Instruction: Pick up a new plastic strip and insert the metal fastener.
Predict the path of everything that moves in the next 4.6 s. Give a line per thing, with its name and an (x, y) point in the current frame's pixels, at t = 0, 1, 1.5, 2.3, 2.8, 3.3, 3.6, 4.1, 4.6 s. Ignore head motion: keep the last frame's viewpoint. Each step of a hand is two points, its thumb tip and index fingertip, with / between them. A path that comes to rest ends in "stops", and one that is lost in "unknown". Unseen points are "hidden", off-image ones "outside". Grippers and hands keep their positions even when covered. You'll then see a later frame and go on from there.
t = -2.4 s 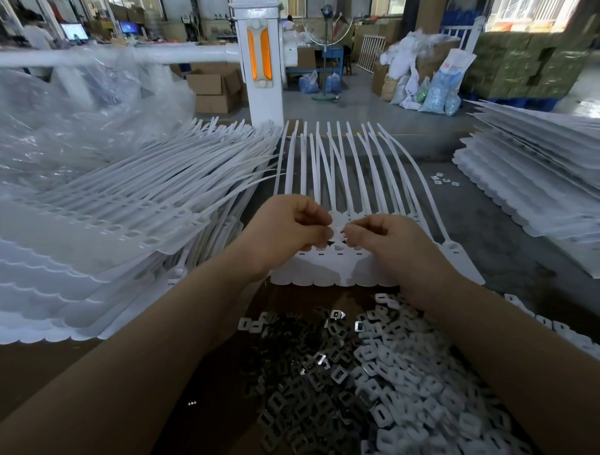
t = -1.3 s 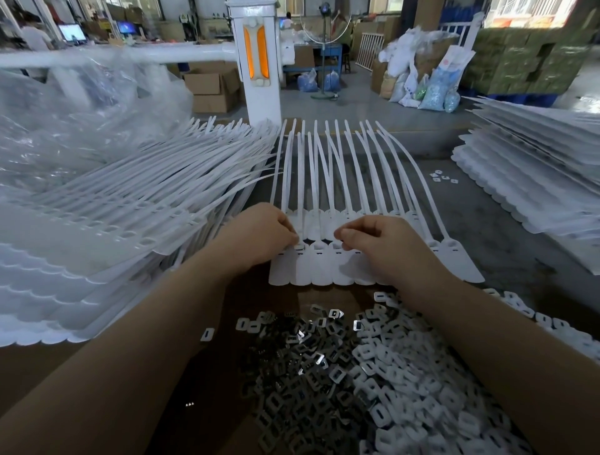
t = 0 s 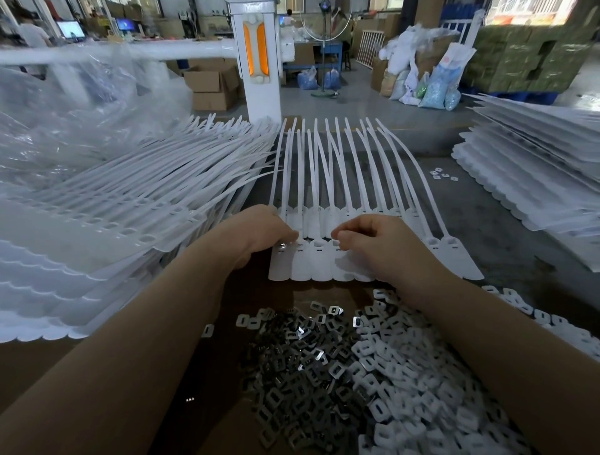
small metal fastener clip: hidden hidden (303, 326) (312, 297) (322, 291) (329, 249) (327, 252) (319, 253) (322, 254)
left hand: (298, 233)/(287, 231) (308, 239)/(296, 242) (308, 239)/(295, 241) (307, 238)/(295, 241) (325, 225)/(320, 228) (325, 247)/(323, 249) (321, 258)/(326, 243) (313, 258)/(324, 236) (319, 264)/(329, 241)
right hand: (338, 231)/(331, 235) (304, 336)/(300, 325) (304, 327)/(300, 319) (310, 293)/(311, 298) (320, 285)/(321, 289) (332, 246)/(330, 255) (330, 247)/(329, 250) (324, 270)/(324, 264) (323, 257)/(323, 252)

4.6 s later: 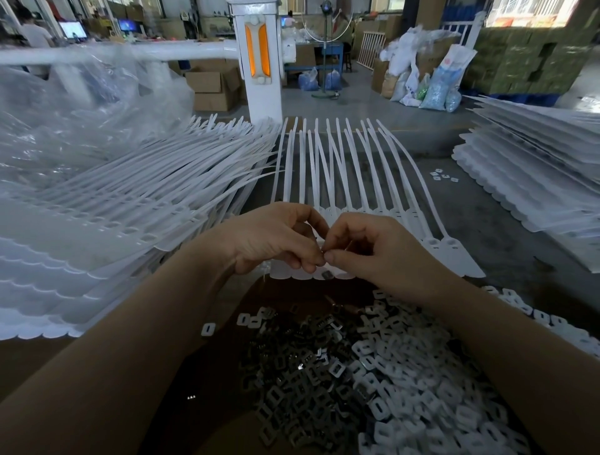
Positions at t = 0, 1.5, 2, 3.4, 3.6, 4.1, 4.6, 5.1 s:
small metal fastener clip: (322, 253) (322, 236) (323, 243) hidden hidden hidden hidden hidden
left hand: (320, 263)/(329, 240) (324, 229)/(318, 235) (327, 239)/(319, 245) (316, 237)/(324, 235) (362, 273)/(370, 269) (384, 286)/(383, 279) (314, 222)/(317, 223) (323, 233)/(327, 237)
right hand: (323, 256)/(324, 251) (341, 240)/(339, 243) (341, 241)/(338, 243) (358, 223)/(351, 223) (358, 223)/(353, 222) (360, 223)/(352, 222) (350, 232)/(344, 232) (348, 232)/(343, 233)

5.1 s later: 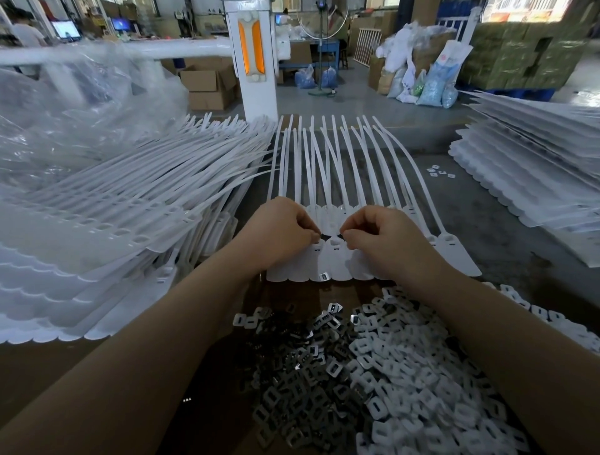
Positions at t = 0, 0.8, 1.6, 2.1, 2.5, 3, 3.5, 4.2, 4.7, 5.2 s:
small metal fastener clip: (324, 276) (324, 276) (325, 237) (340, 220) (340, 222) (337, 224) (321, 241) (324, 245) (323, 248) hidden
left hand: (319, 231)/(323, 235) (320, 242)/(314, 229) (314, 235)/(313, 229) (338, 219)/(344, 224) (338, 218)/(339, 227) (339, 220)/(337, 228) (323, 237)/(318, 245) (329, 243)/(317, 247) (320, 237)/(319, 243) (377, 307)/(382, 300)
right hand: (345, 230)/(339, 231) (331, 251)/(328, 248) (330, 241)/(329, 238) (340, 222)/(344, 222) (345, 217)/(342, 222) (350, 220)/(347, 225) (332, 246)/(322, 238) (331, 247)/(322, 237) (331, 246)/(323, 237) (360, 224)/(341, 221)

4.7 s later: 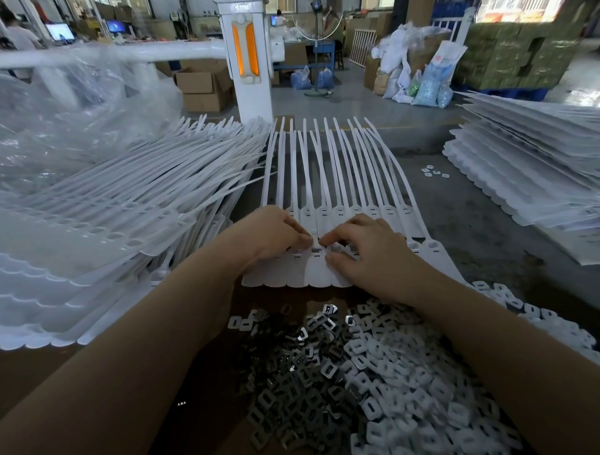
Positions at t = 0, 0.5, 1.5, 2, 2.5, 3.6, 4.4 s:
small metal fastener clip: hidden hidden (326, 223) (325, 230) (316, 225) (316, 226) (315, 242)
left hand: (313, 239)/(312, 244) (369, 308)/(375, 301) (320, 218)/(326, 223) (325, 217)/(324, 238) (312, 224)/(314, 224) (311, 217)/(317, 225) (318, 237)/(310, 241)
right hand: (325, 248)/(317, 239) (353, 225)/(334, 223) (333, 224)/(330, 223) (330, 230)/(332, 228) (332, 241)/(332, 239) (330, 227)/(328, 231) (333, 228)/(329, 228)

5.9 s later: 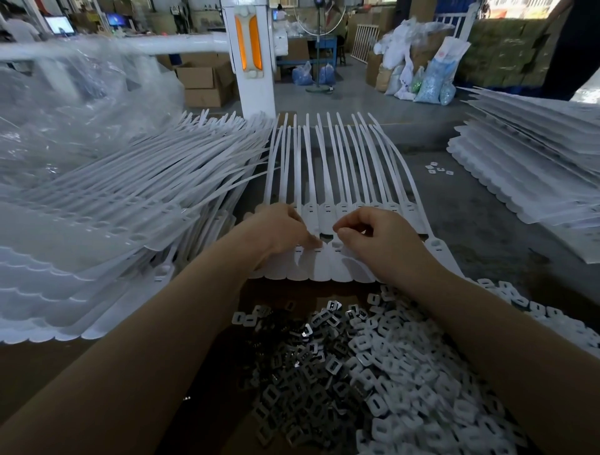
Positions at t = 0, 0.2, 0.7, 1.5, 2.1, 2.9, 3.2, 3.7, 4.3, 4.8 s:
white plastic seal strip sheet: (343, 257) (343, 257) (341, 241) (342, 259) (342, 259) (342, 259) (341, 260) (340, 261) (336, 261) (348, 251)
small metal fastener clip: hidden hidden hidden (337, 221) (327, 229) (335, 231) (332, 244) (330, 248) (329, 248) (323, 248)
left hand: (326, 242)/(307, 231) (306, 228)/(305, 226) (301, 230)/(302, 227) (324, 231)/(328, 239) (324, 230)/(326, 239) (325, 249)/(322, 228) (330, 272)/(323, 236) (328, 274)/(323, 227) (323, 272)/(320, 229) (318, 261)/(312, 230)
right hand: (338, 226)/(332, 225) (343, 220)/(336, 221) (309, 330)/(296, 311) (341, 221)/(337, 220) (334, 231)/(326, 224) (336, 227)/(339, 231) (329, 239)/(334, 244) (326, 244)/(334, 241) (331, 242)/(326, 239) (315, 265)/(309, 262)

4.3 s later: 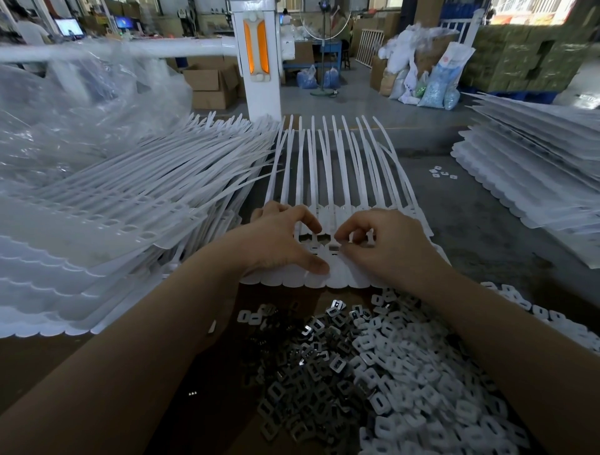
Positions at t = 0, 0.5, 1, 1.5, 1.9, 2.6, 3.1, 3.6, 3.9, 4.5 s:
white plastic seal strip sheet: (341, 261) (353, 250) (344, 240) (341, 266) (344, 259) (344, 262) (343, 263) (342, 263) (341, 263) (349, 237)
small metal fastener clip: (335, 248) (328, 247) (321, 247) (321, 247) (321, 247) (321, 247) (321, 247) (321, 247) (321, 247) hidden
small metal fastener clip: hidden hidden hidden (316, 246) (335, 231) (341, 245) (338, 249) (339, 250) (338, 249) hidden
left hand: (328, 271)/(325, 229) (324, 260)/(318, 229) (320, 247)/(313, 230) (319, 246)/(311, 228) (332, 253)/(324, 239) (330, 260)/(315, 246) (329, 260)/(317, 243) (329, 261)/(317, 244) (329, 260)/(316, 245) (309, 249)/(313, 242)
right hand: (337, 242)/(332, 239) (321, 264)/(315, 260) (305, 330)/(294, 320) (318, 246)/(320, 246) (337, 225)/(336, 227) (338, 237)/(341, 243) (332, 242)/(339, 247) (338, 237)/(337, 243) (333, 237)/(333, 240) (276, 301)/(255, 296)

